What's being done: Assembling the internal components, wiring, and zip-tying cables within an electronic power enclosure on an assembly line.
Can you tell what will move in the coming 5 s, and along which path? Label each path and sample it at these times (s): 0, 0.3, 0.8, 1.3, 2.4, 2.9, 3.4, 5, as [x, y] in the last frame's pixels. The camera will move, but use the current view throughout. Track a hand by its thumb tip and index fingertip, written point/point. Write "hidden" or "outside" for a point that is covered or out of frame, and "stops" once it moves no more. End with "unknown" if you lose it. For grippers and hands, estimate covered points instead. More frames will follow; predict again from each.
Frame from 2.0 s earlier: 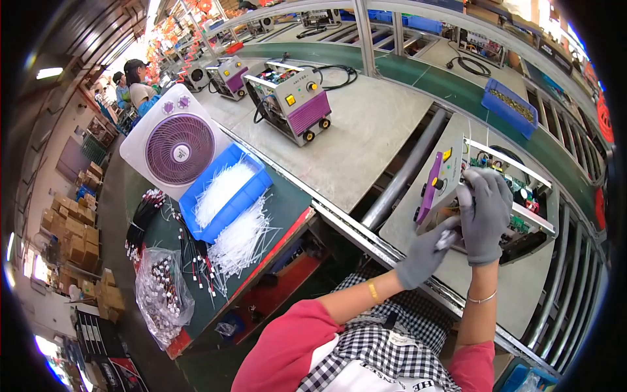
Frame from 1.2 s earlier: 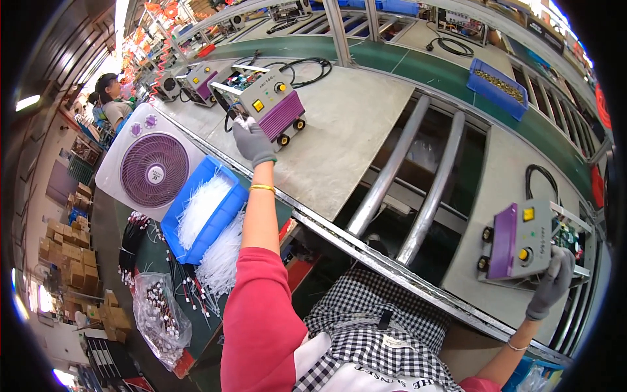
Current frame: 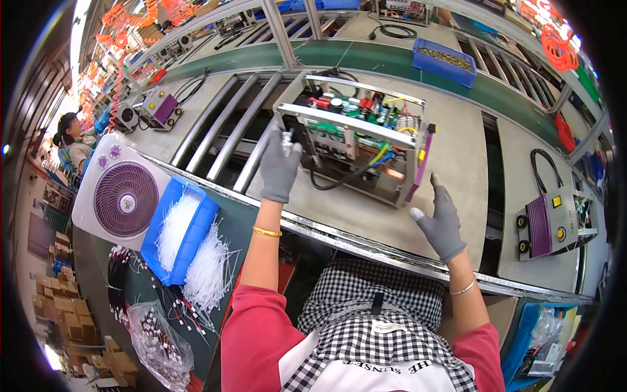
purple and grey open welding machine: [355, 139] [397, 148] [433, 221] [438, 265] [451, 193] stops
grey pallet board: [387, 167] [401, 170] [426, 172] stops
bunch of white zip ties: [288, 143] [333, 160] [294, 142] [341, 102] [410, 97] [408, 97] [392, 71] [395, 88]
coiled black power cord: [335, 78] [349, 88] [373, 95] [378, 109] [405, 126] [425, 121] [416, 110] [412, 127]
white zip tie: hidden hidden hidden hidden hidden [442, 55] [412, 60] [414, 85]
left hand: [299, 145]/[282, 127] [337, 165]/[329, 156] [318, 147]/[310, 131] [350, 111]/[342, 113] [425, 117]/[421, 106] [419, 113]/[414, 96] [410, 83]/[405, 91] [412, 104]/[410, 99]
right hand: [416, 210]/[436, 177] [441, 204]/[454, 191] [472, 264]/[479, 253] [493, 299]/[500, 295] [417, 96]/[420, 84] [458, 42]/[456, 39] [415, 110]/[417, 111] [422, 88]/[420, 85]

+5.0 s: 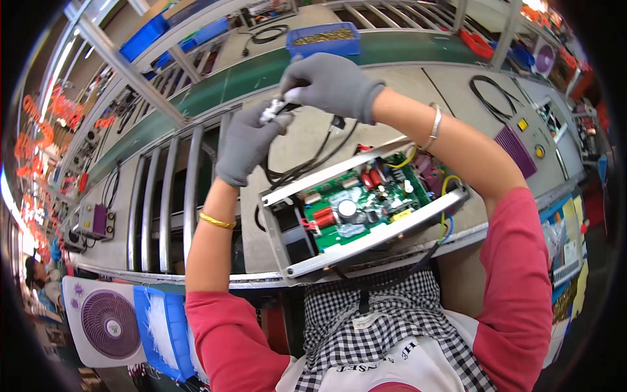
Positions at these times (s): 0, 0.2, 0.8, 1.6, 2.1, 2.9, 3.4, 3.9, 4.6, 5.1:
purple and grey open welding machine: [361, 211] [361, 211] [361, 211] [382, 201] [377, 204] [373, 203] [376, 208] stops
bunch of white zip ties: [271, 111] [270, 100] [257, 85] [392, 128] [379, 122] [376, 112] stops
coiled black power cord: [304, 147] [305, 142] [304, 128] [337, 118] stops
white zip tie: [284, 102] [281, 93] [273, 79] [312, 101] stops
white zip tie: hidden hidden hidden [431, 95] [405, 107] [393, 114] [384, 106] [388, 126] stops
left hand: [295, 119]/[293, 113] [289, 108]/[289, 109] [280, 89]/[282, 76] [410, 151]/[390, 136] [405, 146]/[392, 138] [394, 139]/[382, 134] [397, 141]/[388, 138] [388, 135]/[379, 134] [392, 137]/[381, 136] [393, 132]/[379, 136]
right hand: [297, 97]/[295, 94] [292, 90]/[290, 86] [293, 85]/[293, 78] [419, 99]/[414, 92] [401, 114]/[394, 104] [396, 90]/[393, 85] [400, 153]/[397, 143] [406, 126]/[401, 114] [398, 123]/[395, 104] [402, 132]/[400, 122]

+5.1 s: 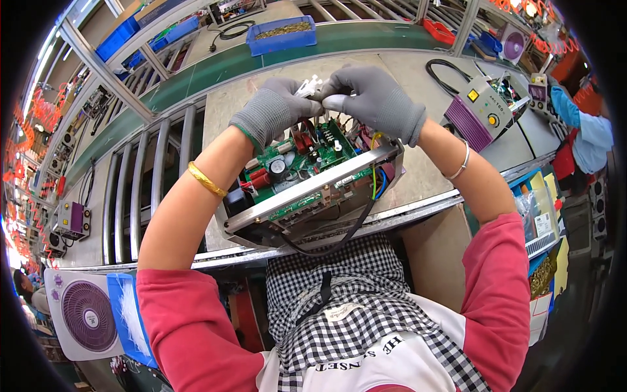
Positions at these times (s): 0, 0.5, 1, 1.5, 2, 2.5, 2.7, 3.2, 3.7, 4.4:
bunch of white zip ties: [309, 88] [313, 87] [343, 95] [347, 118] [345, 110] [343, 108] [347, 109] [344, 111] [349, 104] [347, 104]
white zip tie: [321, 101] [331, 111] hidden hidden hidden hidden hidden hidden hidden hidden
white zip tie: hidden hidden hidden hidden hidden [345, 98] [376, 67] [355, 85] [352, 91] [346, 91]
left hand: [325, 104]/[315, 110] [325, 110]/[326, 104] [357, 114]/[342, 103] [358, 127]/[336, 125] [358, 124]/[341, 130] [358, 120]/[341, 129] [359, 118]/[340, 132] [353, 122]/[341, 130] [355, 122]/[329, 137] [353, 123]/[335, 132]
right hand: [331, 101]/[330, 94] [352, 125]/[350, 115] [363, 131]/[363, 120] [375, 121]/[370, 106] [360, 92]/[357, 88] [362, 95]/[354, 86] [408, 41]/[397, 37] [359, 72]/[357, 66] [355, 79]/[350, 74] [347, 81]/[340, 79]

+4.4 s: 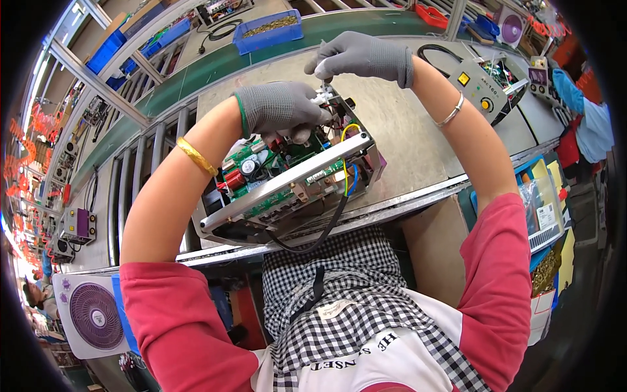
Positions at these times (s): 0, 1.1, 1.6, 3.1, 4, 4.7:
bunch of white zip ties: [322, 97] [318, 95] [314, 90] [315, 95] [341, 96] [245, 204]
white zip tie: [324, 83] [331, 84] [334, 97] [328, 88] [352, 87] [341, 90]
left hand: [329, 116]/[312, 127] [324, 116]/[313, 125] [330, 106]/[326, 111] [326, 108]/[316, 113] [333, 109]/[325, 109] [238, 192]/[231, 156]
right hand: [323, 73]/[318, 71] [347, 124]/[343, 125] [339, 102]/[335, 92] [332, 85]/[328, 81] [366, 82]/[361, 78] [297, 249]/[299, 241]

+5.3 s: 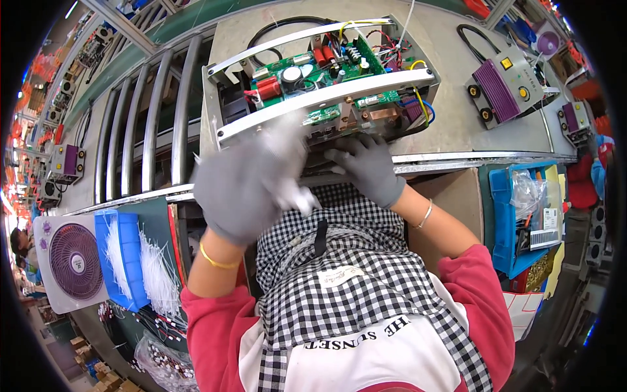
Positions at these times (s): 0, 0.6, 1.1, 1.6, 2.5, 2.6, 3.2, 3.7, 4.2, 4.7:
purple and grey open welding machine: [321, 90] [321, 90] [321, 90] [321, 90] [310, 97] [309, 97] [311, 95] [311, 94] [314, 101] [314, 101]
bunch of white zip ties: [297, 196] [293, 187] [293, 195] [302, 191] [384, 156] [384, 154] [387, 147] [382, 147] [336, 214] [282, 207]
left hand: [305, 156]/[299, 108] [290, 185]/[296, 167] [287, 195]/[295, 166] [301, 189]/[306, 165] [392, 103]/[391, 110] [389, 104]/[388, 110] [395, 109]/[392, 119] [391, 104]/[393, 118] [354, 199]/[364, 194] [263, 184]/[275, 166]
right hand: [337, 168]/[331, 155] [341, 171]/[331, 160] [342, 165]/[332, 156] [361, 164]/[351, 154] [388, 120]/[406, 95] [387, 121]/[406, 95] [388, 121]/[411, 92] [391, 120]/[410, 93] [374, 173]/[368, 162] [327, 222]/[322, 233]

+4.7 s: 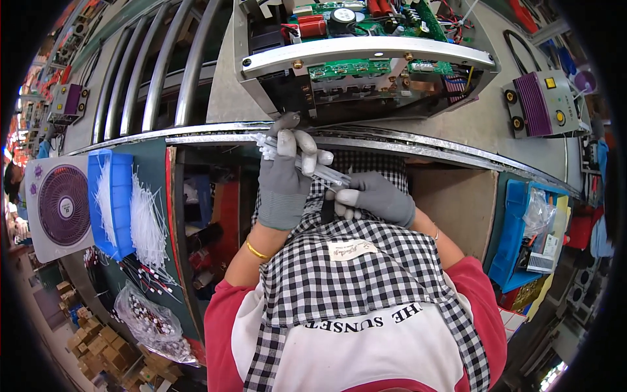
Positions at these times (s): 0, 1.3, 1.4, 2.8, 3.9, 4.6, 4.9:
bunch of white zip ties: [299, 162] [322, 146] [317, 132] [313, 141] [307, 158] [312, 161] [301, 143]
white zip tie: [338, 182] [367, 115] [355, 110] hidden hidden hidden hidden
left hand: [283, 132]/[300, 115] [321, 150]/[304, 125] [322, 136]/[310, 127] [305, 147]/[301, 122] [314, 131]/[316, 135] [313, 132]/[322, 133] [323, 137]/[321, 142]
right hand: [343, 189]/[333, 199] [405, 126]/[402, 111] [392, 122]/[389, 107] [340, 127]/[333, 114] [342, 134]/[333, 118] [334, 137]/[337, 126] [334, 137]/[335, 128]

